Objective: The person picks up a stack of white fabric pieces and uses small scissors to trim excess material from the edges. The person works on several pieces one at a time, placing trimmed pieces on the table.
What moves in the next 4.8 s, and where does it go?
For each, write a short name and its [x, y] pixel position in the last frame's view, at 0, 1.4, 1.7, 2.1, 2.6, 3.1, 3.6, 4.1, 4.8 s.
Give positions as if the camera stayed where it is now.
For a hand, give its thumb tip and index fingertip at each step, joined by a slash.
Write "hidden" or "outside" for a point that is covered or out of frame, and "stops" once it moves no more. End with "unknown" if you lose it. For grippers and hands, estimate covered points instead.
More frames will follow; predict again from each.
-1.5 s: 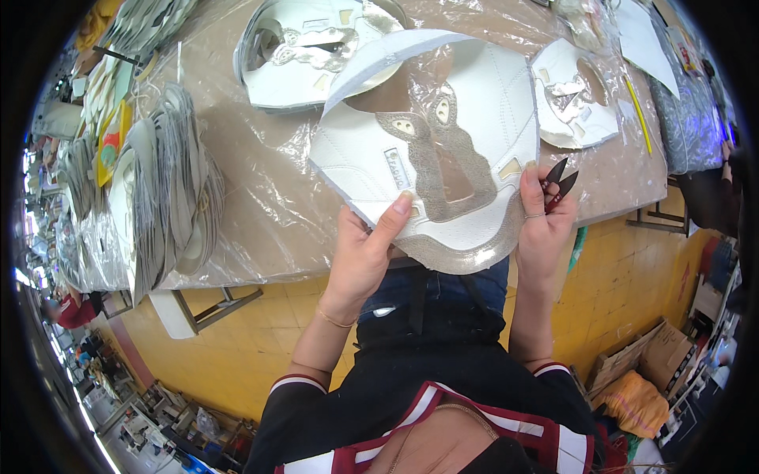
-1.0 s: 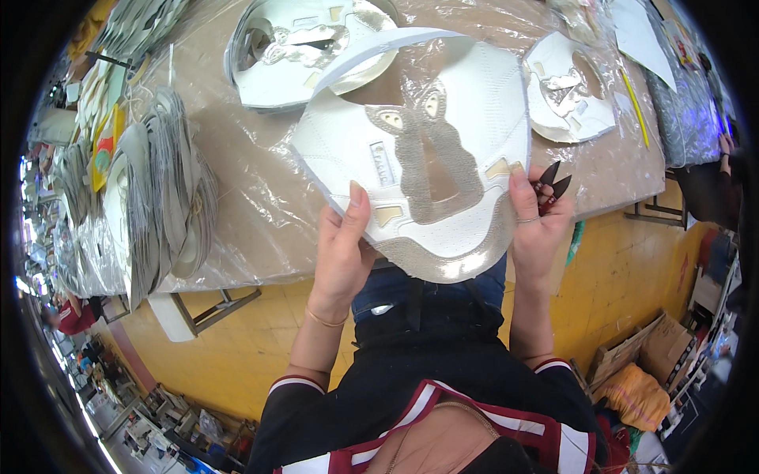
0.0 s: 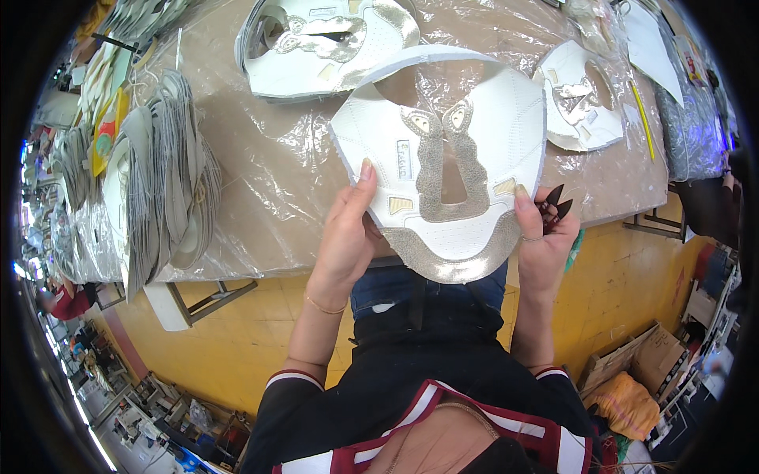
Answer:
white and gold shoe upper: [441, 164] [436, 211] [440, 209] [476, 247] [426, 234] [427, 231] [435, 236] [436, 233] [441, 221]
small red thread snips: [551, 210] [516, 210] [481, 229] [616, 201] [498, 252] [488, 262] [485, 264] [492, 267] [510, 305]
left hand: [369, 169]/[395, 159] [399, 180]/[415, 166] [395, 179]/[409, 168] [421, 260]/[435, 230] [427, 278]/[454, 285] [426, 286]/[430, 282] [419, 274]/[425, 280] [421, 270]/[421, 279] [420, 263]/[420, 262]
right hand: [520, 196]/[518, 195] [460, 220]/[473, 171] [451, 225]/[455, 222] [636, 227]/[597, 187] [509, 274]/[503, 227] [488, 284]/[475, 250] [490, 278]/[478, 257] [488, 280]/[491, 253] [479, 323]/[487, 315]

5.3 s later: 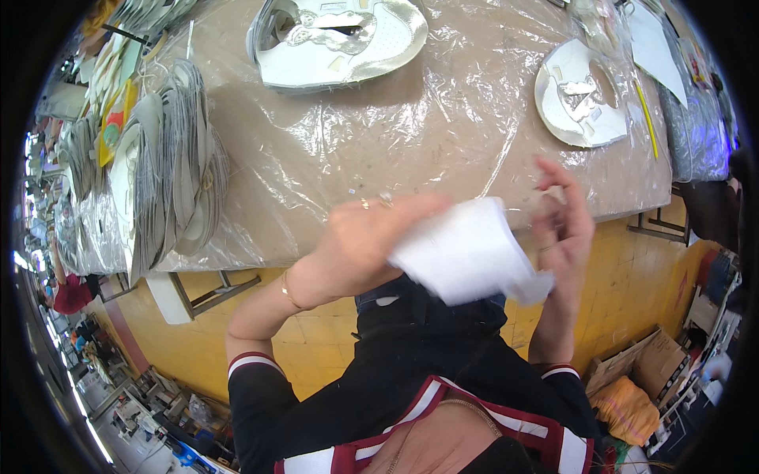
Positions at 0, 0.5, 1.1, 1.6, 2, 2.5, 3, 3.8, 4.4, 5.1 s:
white and gold shoe upper: [468, 251] [442, 239] [433, 278] [435, 282] [430, 281] [445, 256] [433, 269] stops
small red thread snips: [555, 219] [574, 195] [501, 205] [508, 211] [502, 211] [564, 211] [483, 218] [493, 225] [490, 242] [488, 234]
left hand: [416, 240]/[433, 201] [423, 233]/[425, 197] [449, 250]/[474, 222] [455, 256]/[484, 229] [449, 262]/[481, 228] [428, 226]/[451, 187] [422, 208]/[432, 207] [436, 232]/[454, 229] [438, 234]/[454, 236] [443, 227]/[454, 227]
right hand: [534, 209]/[544, 165] [550, 192]/[565, 141] [495, 226]/[492, 186] [501, 226]/[498, 199] [496, 222]/[498, 195] [527, 204]/[527, 201] [489, 234]/[482, 199] [498, 235]/[489, 209] [496, 247]/[474, 241] [493, 240]/[478, 226]

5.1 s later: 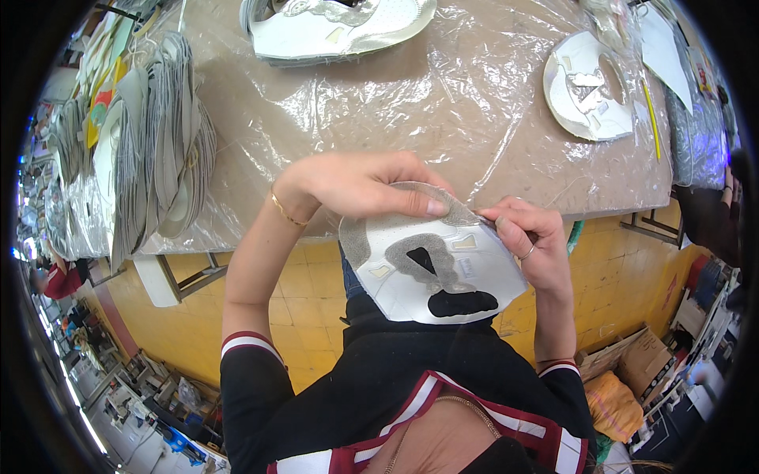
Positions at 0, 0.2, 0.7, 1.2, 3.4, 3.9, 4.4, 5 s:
white and gold shoe upper: [432, 257] [436, 253] [420, 214] [371, 181] [417, 107] [412, 98] [440, 114] [430, 96]
small red thread snips: [489, 222] [493, 210] [522, 154] [470, 76] [477, 176] [494, 166] [480, 164] [489, 176]
left hand: [443, 213]/[453, 213] [447, 202]/[450, 200] [409, 127]/[425, 131] [323, 70]/[355, 72] [435, 186]/[426, 158] [423, 179]/[413, 142] [429, 186]/[427, 138] [424, 176]/[421, 125]
right hand: [495, 229]/[478, 213] [501, 213]/[487, 205] [497, 153]/[487, 133] [432, 89]/[424, 86] [485, 193]/[490, 160] [499, 185]/[499, 140] [469, 187]/[463, 139] [479, 193]/[474, 145]

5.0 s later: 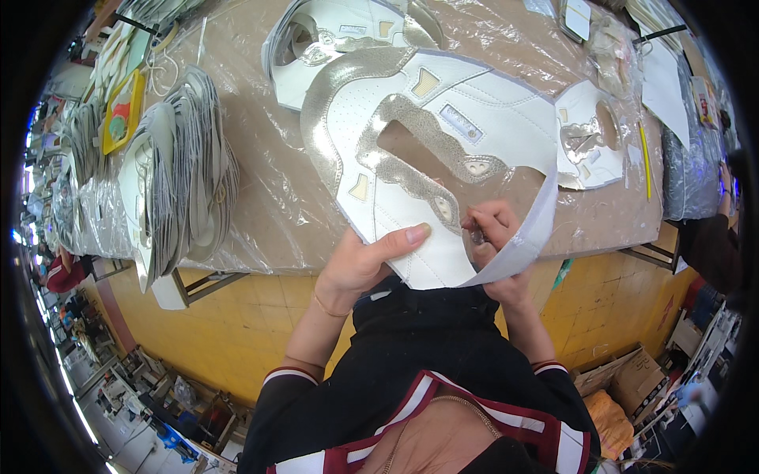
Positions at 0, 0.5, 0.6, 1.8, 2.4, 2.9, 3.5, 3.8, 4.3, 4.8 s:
white and gold shoe upper: [433, 164] [436, 161] [436, 161] [471, 219] [606, 182] [580, 169] [608, 182] [601, 163] stops
small red thread snips: [477, 233] [469, 244] [469, 244] [545, 214] [631, 127] [565, 124] [624, 233] [593, 207] [465, 110] [515, 133]
white and gold shoe upper: [350, 33] [350, 33] [350, 33] [350, 33] [350, 33] [350, 33] [350, 33] [350, 33] [348, 48] [379, 61]
left hand: [422, 236]/[424, 185] [427, 240]/[428, 188] [427, 240]/[428, 188] [437, 272]/[449, 242] [466, 274]/[483, 238] [450, 247]/[459, 219] [453, 227]/[462, 202] [434, 207]/[439, 186] [426, 231]/[432, 205] [309, 182]/[289, 159]
right hand: [468, 245]/[466, 209] [456, 261]/[445, 229] [458, 260]/[445, 228] [524, 212]/[530, 189] [629, 136]/[615, 117] [567, 136]/[563, 111] [623, 218]/[623, 221] [580, 197]/[590, 187] [450, 101]/[463, 65] [484, 118]/[483, 86]

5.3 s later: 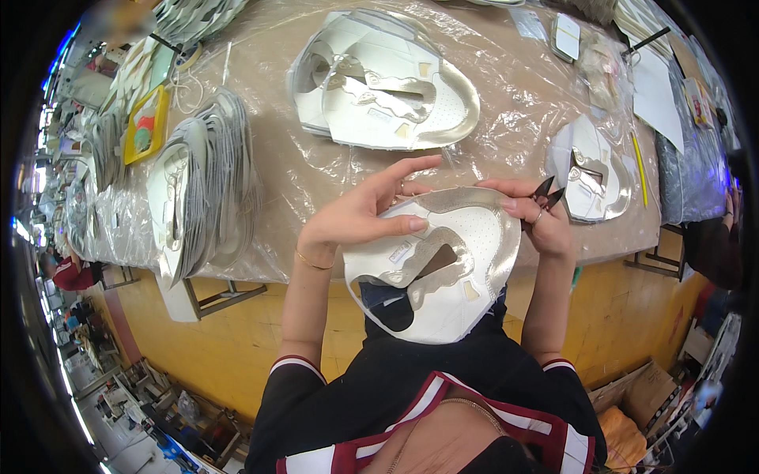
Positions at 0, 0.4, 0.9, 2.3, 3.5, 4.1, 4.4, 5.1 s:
small red thread snips: [544, 199] [547, 196] [489, 234] [491, 242] [486, 246] [483, 244] [481, 242] [513, 221]
white and gold shoe upper: [433, 263] [432, 271] [439, 285] [446, 287] [450, 296] [449, 297] [449, 296] [447, 290]
left hand: [424, 233]/[439, 175] [425, 239]/[442, 221] [454, 258]/[463, 252] [462, 270]/[468, 261] [471, 285]/[475, 185] [468, 284]/[479, 190] [468, 284]/[475, 190] [465, 265]/[481, 201]
right hand: [504, 202]/[481, 181] [521, 211]/[529, 170] [492, 247]/[484, 216] [500, 246]/[490, 236] [490, 242]/[481, 247] [485, 244]/[473, 246] [485, 239]/[475, 238] [486, 218]/[478, 209]

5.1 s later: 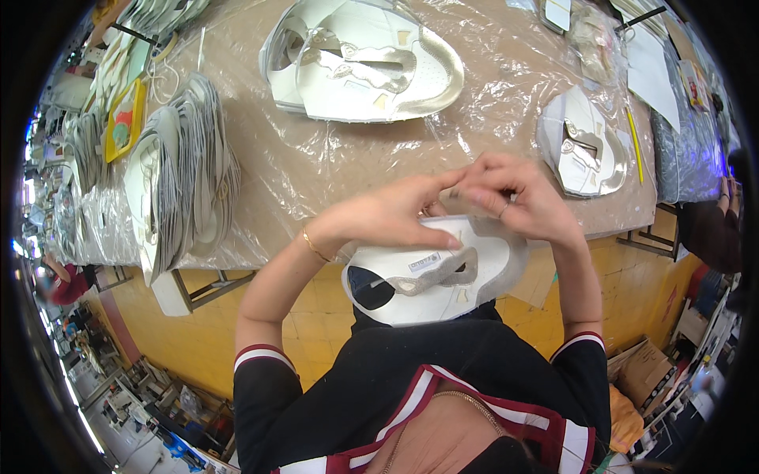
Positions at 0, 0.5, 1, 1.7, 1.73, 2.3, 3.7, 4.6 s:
small red thread snips: [504, 194] [569, 169] [495, 170] [485, 174] [485, 174] [569, 181] [501, 215] [502, 208]
white and gold shoe upper: [434, 270] [437, 200] [458, 218] [455, 219] [455, 219] [449, 187] [409, 200] [412, 205]
left hand: [453, 243]/[469, 175] [414, 153]/[429, 150] [456, 181]/[467, 171] [458, 186]/[467, 177] [457, 187]/[467, 176] [393, 159]/[404, 139] [448, 198]/[446, 160] [452, 201]/[443, 160]
right hand: [474, 192]/[465, 182] [542, 171]/[555, 126] [494, 185]/[492, 149] [487, 190]/[477, 158] [487, 190]/[477, 160] [534, 174]/[556, 132] [501, 229]/[488, 187] [496, 216]/[499, 185]

